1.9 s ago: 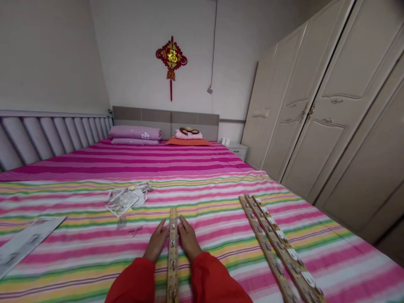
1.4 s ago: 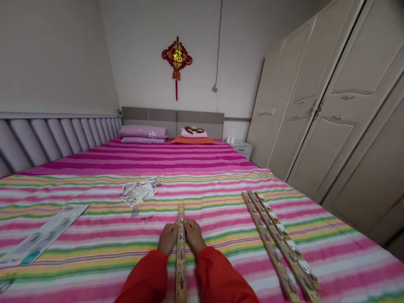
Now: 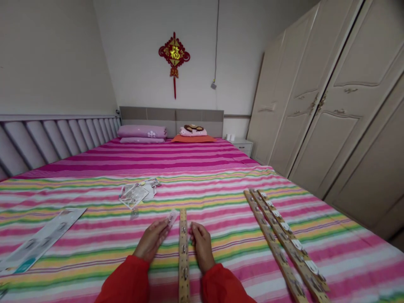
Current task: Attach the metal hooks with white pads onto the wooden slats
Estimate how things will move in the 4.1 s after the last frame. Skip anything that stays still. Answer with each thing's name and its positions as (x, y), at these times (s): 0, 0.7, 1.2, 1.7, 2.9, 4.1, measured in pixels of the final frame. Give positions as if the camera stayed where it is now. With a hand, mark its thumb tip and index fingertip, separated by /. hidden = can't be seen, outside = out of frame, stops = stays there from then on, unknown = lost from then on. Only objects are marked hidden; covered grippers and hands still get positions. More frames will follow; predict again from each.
metal hook with clear pad: (172, 217) (184, 221) (183, 220) (183, 215) stops
left hand: (170, 220)/(169, 219) (182, 225)/(187, 222) (178, 223)/(181, 223) (183, 212)/(181, 204) (182, 212)/(181, 211) (184, 214)/(180, 214)
right hand: (193, 224)/(190, 226) (189, 216)/(187, 218) stops

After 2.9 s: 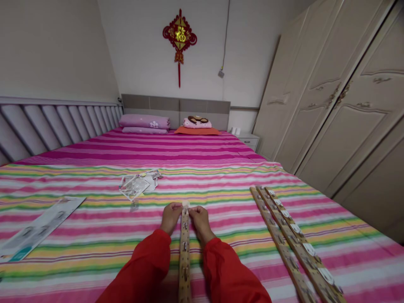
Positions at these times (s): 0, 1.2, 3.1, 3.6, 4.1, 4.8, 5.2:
perforated wooden slat: (185, 250) (185, 250) (185, 250) (185, 250) (185, 250) (193, 263) (182, 228)
metal hook with clear pad: (186, 207) (186, 210) (184, 218) (184, 218) (184, 218) hidden hidden
left hand: (184, 206)/(183, 206) (185, 209)/(181, 209) (170, 244)/(168, 238) outside outside outside outside

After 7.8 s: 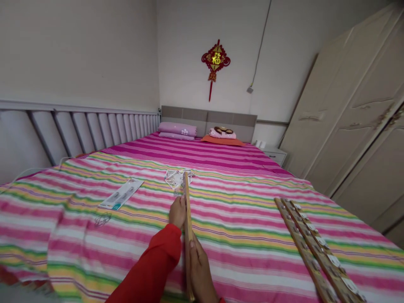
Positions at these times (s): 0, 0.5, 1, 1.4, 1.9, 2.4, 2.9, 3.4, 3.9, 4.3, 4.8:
perforated wooden slat: (188, 224) (188, 228) (188, 233) (201, 230) (200, 226) (201, 223) stops
perforated wooden slat: (300, 246) (300, 246) (300, 246) (300, 246) (300, 246) (300, 246) (297, 240) (267, 227) (203, 206) (193, 208) (196, 206)

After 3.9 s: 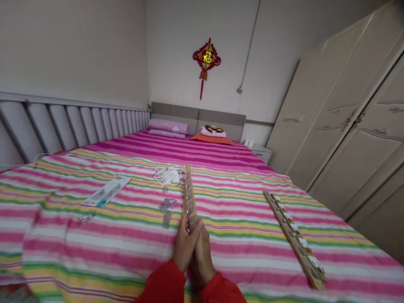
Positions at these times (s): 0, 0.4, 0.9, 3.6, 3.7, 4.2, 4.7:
perforated wooden slat: (190, 200) (181, 203) (183, 201) (194, 216) stops
perforated wooden slat: (289, 234) (289, 234) (289, 234) (289, 234) (289, 234) (283, 231) (281, 231)
left hand: (200, 221)/(190, 209) (180, 206)/(183, 203) (170, 195)/(173, 202) (190, 233)/(194, 222) stops
right hand: (199, 220)/(188, 219) (185, 217)/(178, 213) (187, 214)/(183, 225) (298, 276)/(286, 281) (323, 282)/(309, 285) (308, 267)/(301, 267) (298, 258)/(298, 264)

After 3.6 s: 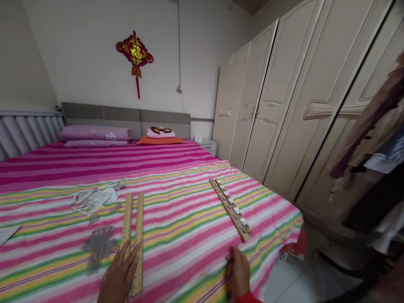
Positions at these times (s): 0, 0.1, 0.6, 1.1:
right hand: (233, 244)/(228, 253) (247, 238)/(242, 245) (240, 232)/(236, 234) (232, 229)/(233, 234)

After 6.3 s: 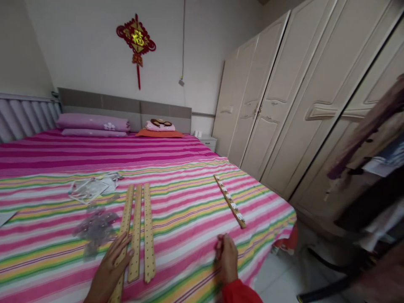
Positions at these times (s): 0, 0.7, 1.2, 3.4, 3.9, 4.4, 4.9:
perforated wooden slat: (229, 201) (228, 200) (217, 206) (107, 244) (137, 228) (160, 216) (163, 221)
left hand: (131, 250)/(133, 236) (132, 250)/(134, 237) (131, 251)/(133, 239) (87, 198)/(98, 206) (93, 195)/(100, 204) (101, 211)/(107, 213) (105, 258)/(109, 271)
right hand: (234, 231)/(227, 236) (241, 217)/(241, 216) (226, 222)/(226, 224) (118, 293)/(124, 271) unknown

